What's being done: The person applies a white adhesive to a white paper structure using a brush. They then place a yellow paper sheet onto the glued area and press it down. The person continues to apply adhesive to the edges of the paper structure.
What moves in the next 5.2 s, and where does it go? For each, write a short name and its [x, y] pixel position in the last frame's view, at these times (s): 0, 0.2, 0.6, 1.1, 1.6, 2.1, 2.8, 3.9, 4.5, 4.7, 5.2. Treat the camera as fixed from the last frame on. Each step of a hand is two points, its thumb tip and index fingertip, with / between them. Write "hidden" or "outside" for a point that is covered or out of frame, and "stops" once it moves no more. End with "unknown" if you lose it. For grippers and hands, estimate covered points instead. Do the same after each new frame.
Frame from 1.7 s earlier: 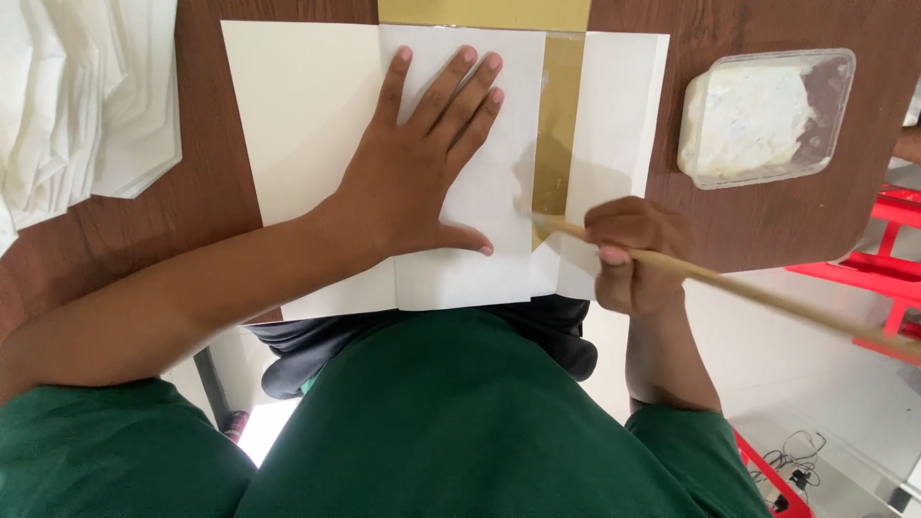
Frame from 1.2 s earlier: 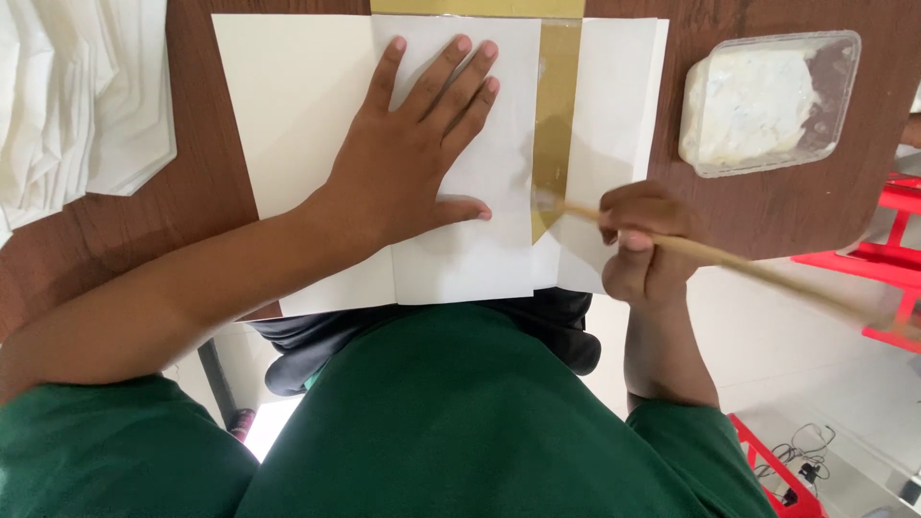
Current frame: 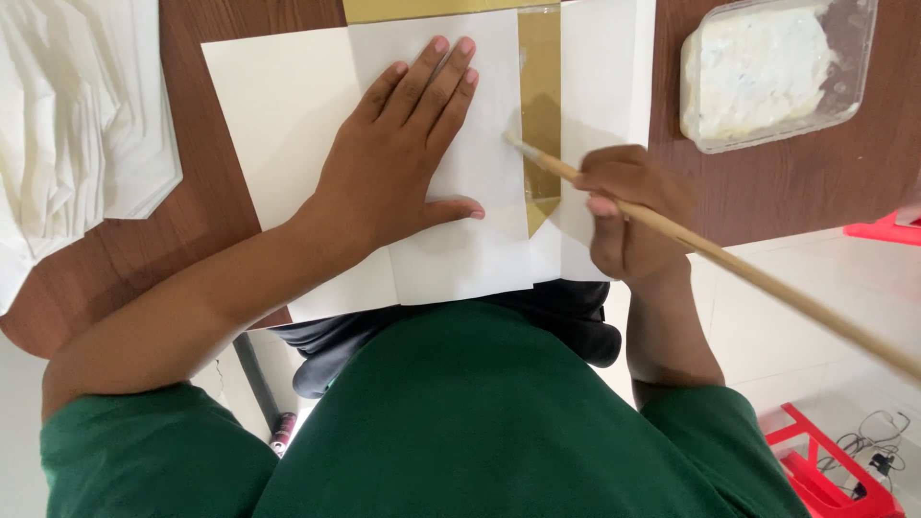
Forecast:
wooden glue brush: [705, 249] [709, 215] [691, 163] [693, 106] [632, 171] [666, 177] [704, 244] outside outside [889, 280] [819, 311]
clear plastic tub of white glue: [774, 72] [774, 72] [774, 72] [774, 72] [774, 72] [774, 72] [774, 72] [774, 72] [781, 98] [767, 132] [787, 130]
folded white paper wrapper: [468, 158] [466, 159] [466, 160] [468, 160] [467, 161] [467, 161] [465, 158] [492, 156] stops
left hand: [484, 212]/[473, 71] [484, 214]/[472, 71] [485, 215]/[471, 70] [482, 230]/[470, 70] [480, 231]/[471, 72] [481, 241]/[467, 77] [484, 242]/[466, 78] [705, 116]/[678, 89] [717, 179]/[836, 57] [692, 180]/[815, 114] [676, 202]/[844, 89]
right hand: [602, 200]/[584, 190] [607, 211]/[590, 213] [603, 180]/[582, 194] [597, 111]/[576, 123] [566, 119]/[556, 111] [574, 131]/[557, 121] [590, 220]/[572, 214] outside outside/[910, 224] [892, 273]/[868, 265] [790, 241]/[773, 231]

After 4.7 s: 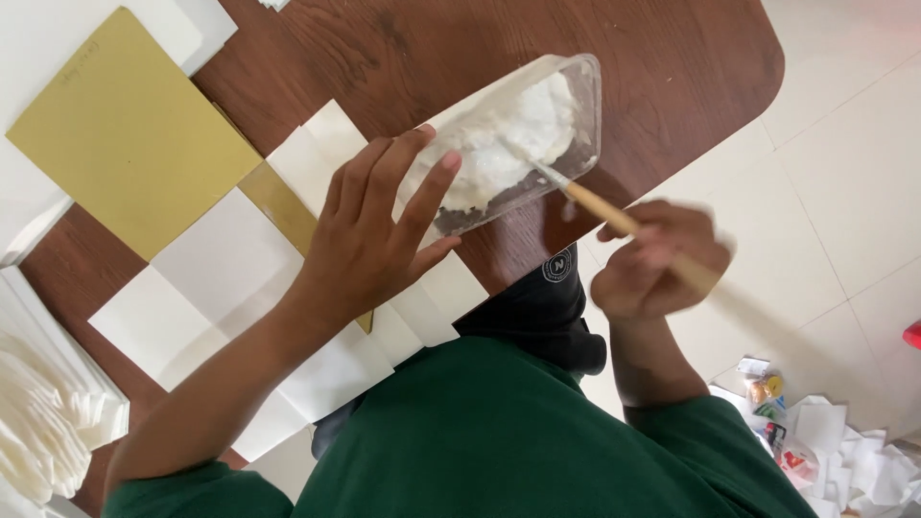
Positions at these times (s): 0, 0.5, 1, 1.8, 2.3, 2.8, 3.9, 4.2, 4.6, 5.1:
wooden glue brush: [662, 250] [599, 316] [623, 314] [659, 294] [700, 253] [563, 280] [352, 265] [397, 356] [454, 376] [457, 403]
clear plastic tub of white glue: [501, 147] [504, 143] [509, 142] [503, 139] [488, 133] [475, 132] stops
left hand: [467, 221]/[451, 160] [473, 240]/[424, 150] [471, 240]/[438, 150] [470, 242]/[438, 139] [465, 236]/[417, 85] [300, 270]/[244, 234] [340, 331]/[250, 273] [343, 328]/[250, 274] [331, 326]/[252, 272] [310, 326]/[251, 272]
right hand: [652, 247]/[644, 238] [532, 262]/[522, 254] [554, 258]/[546, 249] [620, 257]/[608, 241] [691, 241]/[666, 224] [586, 286]/[574, 270] [320, 289]/[342, 282] [359, 329]/[332, 341] [385, 368]/[404, 347] [375, 385]/[404, 358]

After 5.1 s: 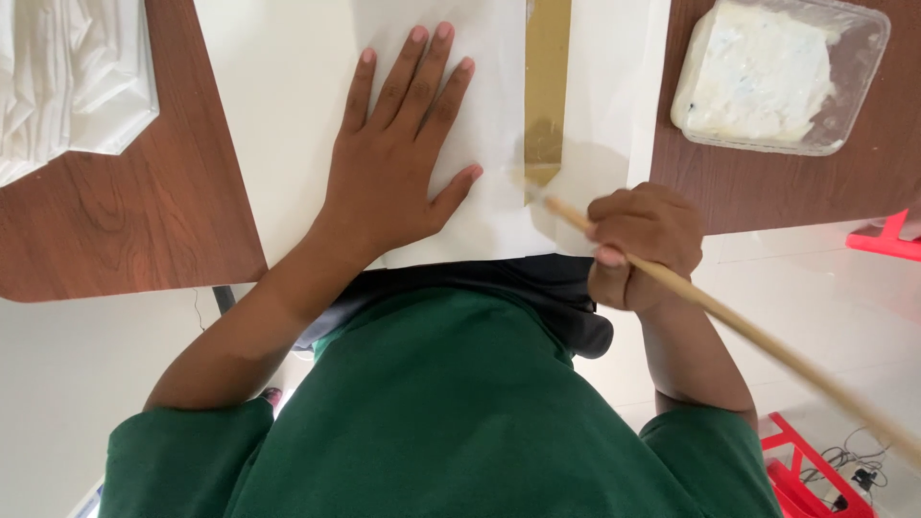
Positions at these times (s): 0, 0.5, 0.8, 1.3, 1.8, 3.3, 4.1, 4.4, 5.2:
wooden glue brush: [695, 295] [693, 143] [645, 318] [683, 179] [660, 324] [677, 291] [682, 307] [680, 265] [696, 277]
right hand: [607, 243]/[598, 239] [623, 142]/[602, 151] [575, 246]/[560, 240] [599, 166]/[587, 173] [564, 257]/[563, 254] [585, 220]/[575, 210] [618, 279]/[598, 268] [573, 246]/[576, 256] [637, 265]/[617, 250]

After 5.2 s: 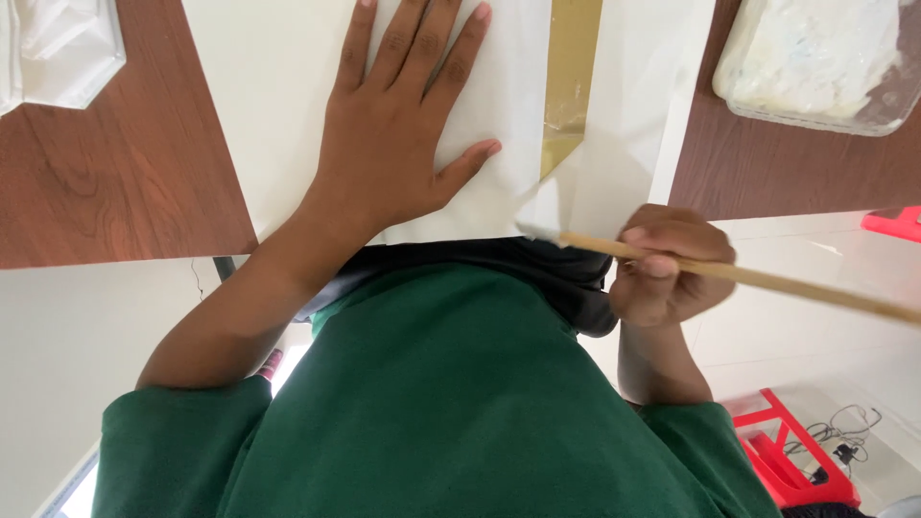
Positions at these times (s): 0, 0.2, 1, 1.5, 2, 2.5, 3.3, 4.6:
wooden glue brush: [727, 272] [680, 334] [658, 375] [674, 368] [686, 357] [712, 344] [771, 349] [877, 33]
folded white paper wrapper: [475, 75] [473, 73] [476, 79] [474, 74] [474, 69] [469, 59] [480, 61] [489, 89]
left hand: [506, 134]/[483, 10] [505, 136]/[486, 7] [504, 136]/[487, 13] [503, 137]/[485, 14] [503, 135]/[489, 11] [504, 136]/[487, 8] [502, 137]/[493, 19] outside
right hand: [662, 255]/[638, 236] [593, 288]/[598, 268] [602, 322]/[596, 314] [598, 288]/[586, 281] [588, 268]/[572, 269] [607, 257]/[584, 274] [717, 318]/[673, 269] [888, 154]/[898, 155]

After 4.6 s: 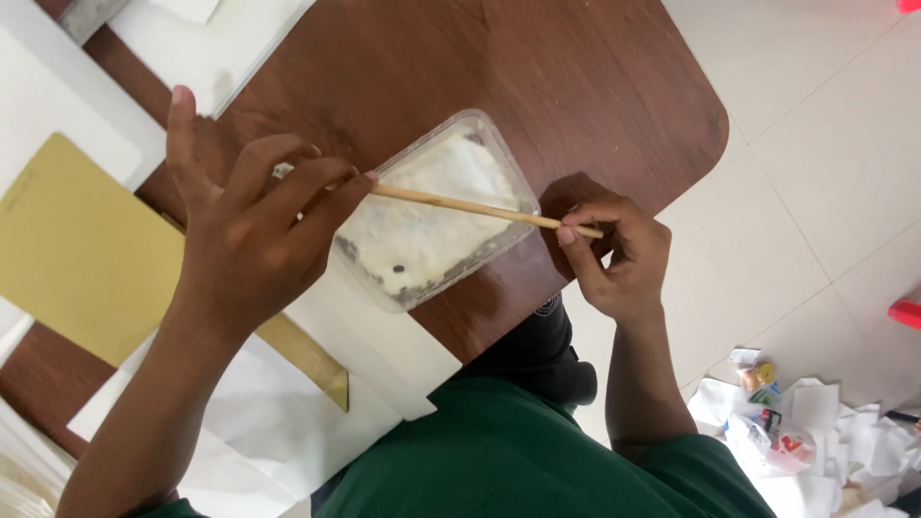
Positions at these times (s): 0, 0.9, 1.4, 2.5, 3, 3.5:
wooden glue brush: [439, 200] [447, 181] stops
folded white paper wrapper: [273, 396] [273, 396] [256, 405] [244, 402] [245, 401] [249, 391]
left hand: [346, 157]/[355, 184] [215, 409]/[184, 397] [267, 428]/[199, 368] [251, 429]/[189, 362] [248, 432]/[190, 363] [256, 435]/[197, 356]
right hand: [560, 226]/[568, 221] [475, 370]/[484, 351] [321, 388]/[321, 345] [242, 382]/[267, 385] [247, 382]/[267, 387] [269, 450]/[309, 406]

